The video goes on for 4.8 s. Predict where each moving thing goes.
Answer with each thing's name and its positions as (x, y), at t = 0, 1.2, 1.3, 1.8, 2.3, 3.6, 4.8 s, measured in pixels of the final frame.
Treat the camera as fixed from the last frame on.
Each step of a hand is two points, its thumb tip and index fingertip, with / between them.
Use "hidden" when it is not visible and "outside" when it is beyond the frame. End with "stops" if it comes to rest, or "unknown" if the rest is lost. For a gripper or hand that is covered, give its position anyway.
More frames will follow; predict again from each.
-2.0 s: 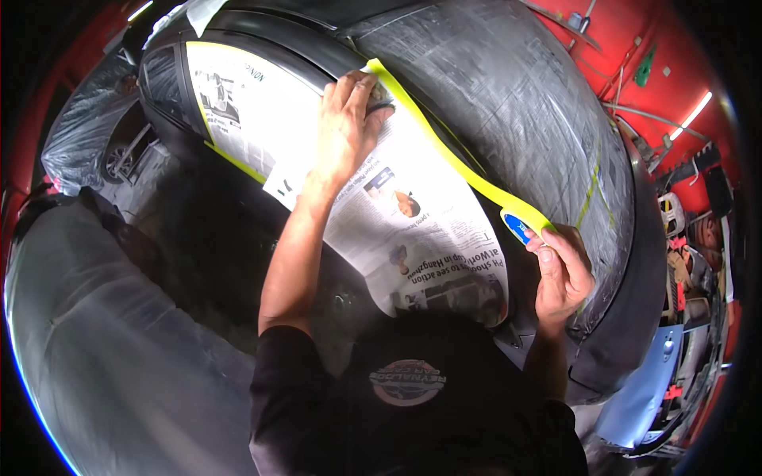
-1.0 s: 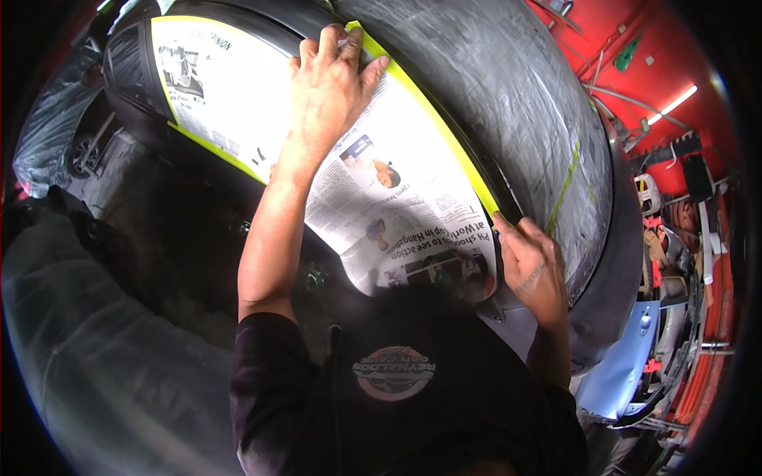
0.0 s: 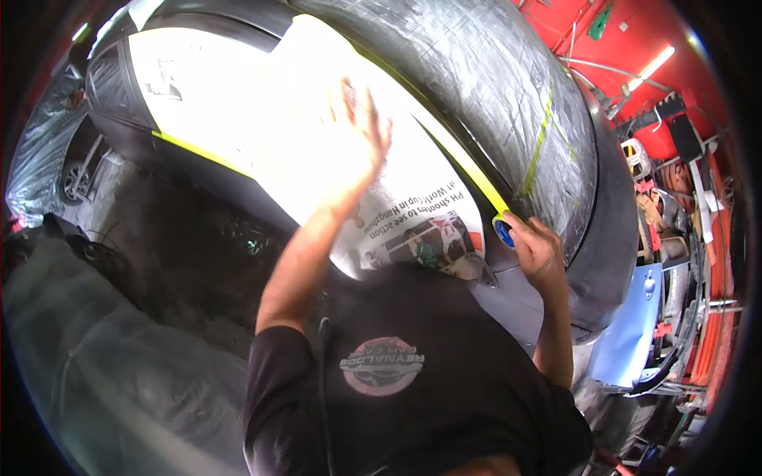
newspaper sports sheet: (364, 167) (355, 156) (357, 157) (358, 157) (362, 165) (370, 176) (378, 185)
roll of yellow masking tape: (506, 231) (543, 274) (524, 273) (493, 246) (503, 254) (485, 238) (506, 288)
left hand: (383, 116)/(362, 78) (363, 103)/(343, 40) (366, 103)/(346, 39) (371, 82)/(346, 39) (394, 98)/(365, 63) (461, 233)/(470, 203) (466, 274)/(483, 261)
right hand: (516, 232)/(508, 213) (560, 274)/(553, 247) (533, 268)/(525, 246) (500, 245)/(491, 229) (514, 253)/(505, 231) (486, 240)/(481, 228) (512, 286)/(508, 270)

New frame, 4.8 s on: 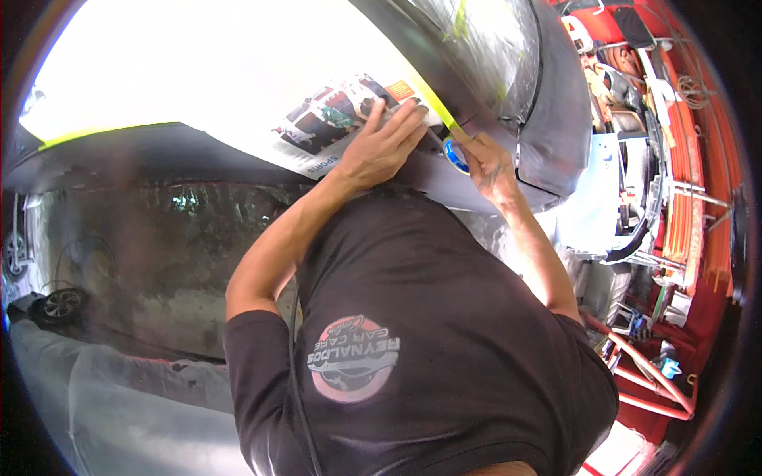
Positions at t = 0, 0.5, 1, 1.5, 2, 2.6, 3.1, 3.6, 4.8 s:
newspaper sports sheet: (268, 71) (269, 74) (260, 57) (250, 55) (220, 29) (240, 8) (162, 137) (119, 121) (218, 80)
roll of yellow masking tape: (458, 154) (456, 152) (453, 150) (460, 146) (507, 106) outside (360, 97) (358, 144) (460, 183)
left hand: (405, 146)/(422, 126) (413, 154)/(425, 138) (414, 141)/(426, 116) (410, 140)/(433, 121) (327, 8)/outside unknown
right hand: (466, 151)/(455, 131) (462, 146)/(450, 126) (457, 146)/(447, 125) (469, 156)/(454, 133) (513, 103)/(515, 88) (374, 31)/outside (331, 162)/(313, 131) (341, 151)/(341, 145) (470, 165)/(461, 168)

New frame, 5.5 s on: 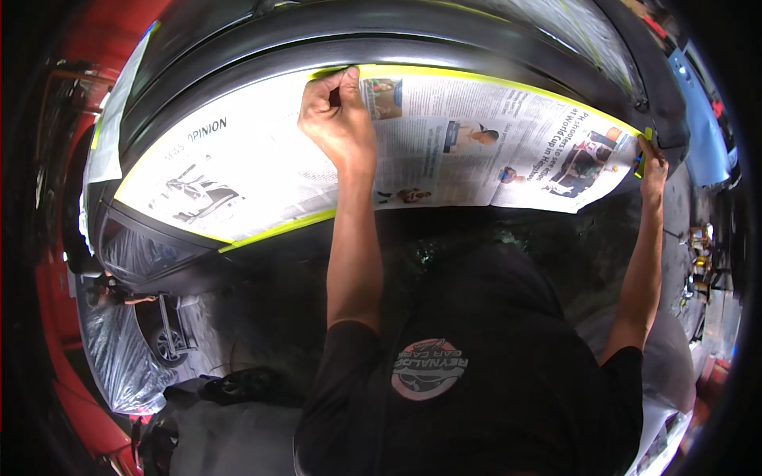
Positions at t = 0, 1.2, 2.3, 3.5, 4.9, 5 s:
roll of yellow masking tape: (644, 157) (643, 151) (636, 154) (634, 155) (624, 152) (624, 152)
left hand: (354, 72)/(349, 79) (353, 64)/(351, 77) (369, 79)/(366, 54) (377, 85)/(379, 56) (425, 103)/(428, 56) (428, 103)/(433, 57)
right hand: (641, 137)/(639, 138) (639, 134)/(635, 133) (633, 142)/(630, 138) (632, 140)/(629, 139) (623, 148)/(623, 135) (623, 148)/(622, 134)

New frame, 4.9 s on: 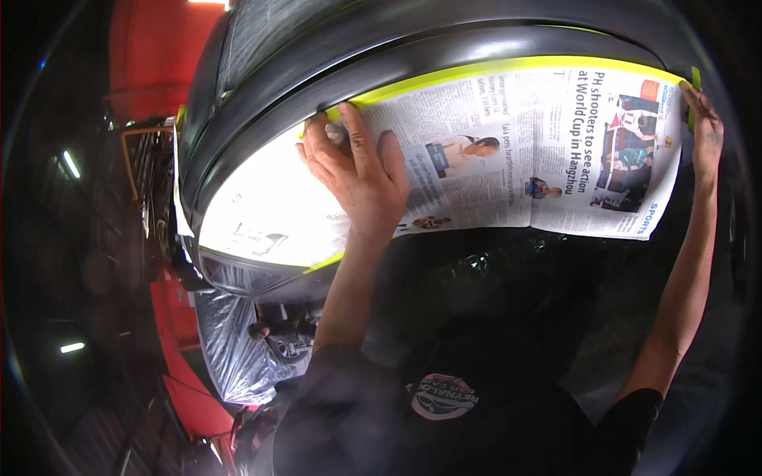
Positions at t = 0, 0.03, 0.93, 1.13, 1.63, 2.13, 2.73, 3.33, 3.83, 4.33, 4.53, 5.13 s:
newspaper sports sheet: (491, 152) (489, 152) (494, 147) (494, 149) (496, 149) (495, 144) (496, 162) (502, 163) (501, 155) (495, 155) (496, 154) (503, 149)
left hand: (383, 140)/(346, 102) (387, 138)/(350, 100) (419, 130)/(381, 88) (441, 133)/(403, 88) (474, 143)/(469, 90) (483, 148)/(479, 97) (379, 146)/(335, 113) (394, 144)/(344, 108) (406, 133)/(359, 95) (442, 135)/(409, 84) (455, 141)/(432, 88) (495, 145)/(501, 90)
right hand: (690, 102)/(684, 81) (689, 101)/(684, 81) (684, 92)/(682, 86) (682, 87)/(681, 82) (687, 95)/(684, 95) (693, 99)/(689, 103) unknown

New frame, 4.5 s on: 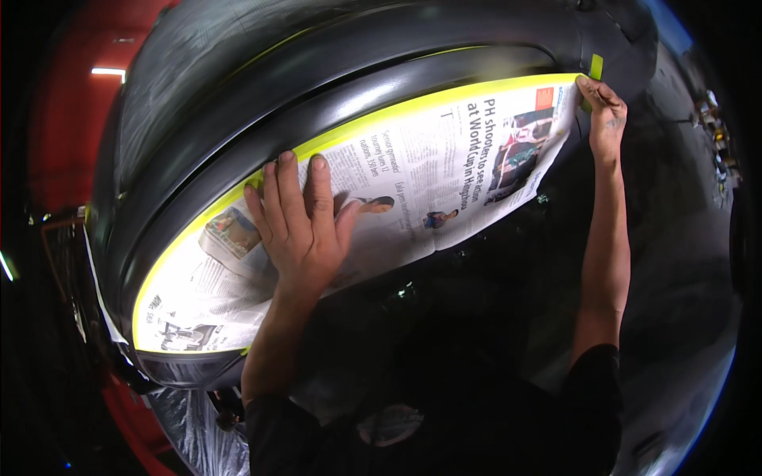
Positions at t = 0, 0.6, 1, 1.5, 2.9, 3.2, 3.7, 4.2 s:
newspaper sports sheet: (391, 202) (397, 194) (418, 187) (422, 186) (392, 196) (369, 216) (376, 206) (384, 203)
roll of yellow masking tape: (591, 90) (586, 84) (597, 91) (593, 96) (572, 99) (571, 103) (570, 129) (560, 146)
left hand: (348, 203)/(316, 160) (388, 194)/(384, 142) (413, 185)/(415, 126) (425, 177)/(429, 124) (458, 250)/(461, 240) (456, 250)/(456, 237) (396, 306)/(399, 291) (378, 313)/(386, 324)
right hand: (580, 79)/(576, 78) (571, 74)/(569, 72) (586, 88)/(583, 89) (580, 91)/(577, 90) (558, 90)/(551, 92) (559, 95)/(553, 97) (546, 126)/(540, 126) (539, 147)/(532, 146)

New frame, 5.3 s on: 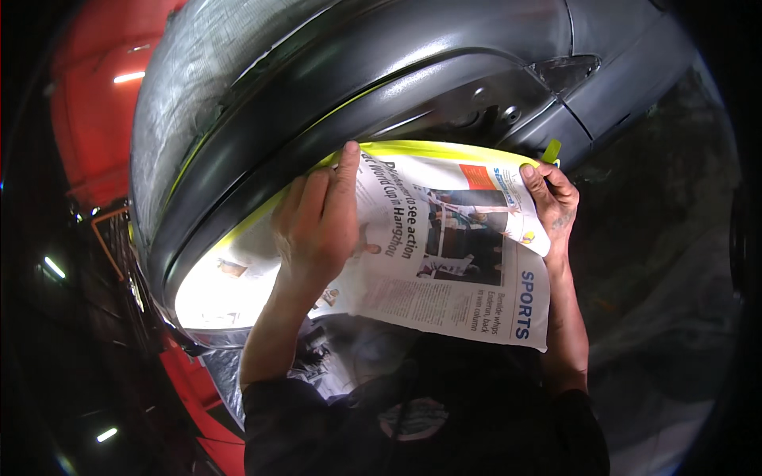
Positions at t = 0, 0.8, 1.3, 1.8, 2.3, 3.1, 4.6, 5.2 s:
newspaper sports sheet: (363, 242) (348, 243) (343, 246) (342, 247) (350, 245) (338, 244) (337, 239) (348, 237)
roll of yellow masking tape: (549, 164) (543, 172) (525, 191) (523, 192) (521, 195) (518, 204) (519, 197) (536, 189)
left hand: (342, 180)/(350, 144) (348, 301)/(345, 286) (334, 322)/(335, 289) (417, 264)/(438, 222) (377, 246)/(389, 215) (372, 214)/(384, 197) (398, 332)/(407, 312) (369, 204)/(384, 168)
right hand: (525, 171)/(522, 166) (508, 175)/(508, 169) (483, 193)/(491, 188) (478, 198)/(488, 189) (475, 204)/(485, 194) (471, 217)/(478, 205) (478, 211)/(483, 201) (490, 202)/(495, 191)

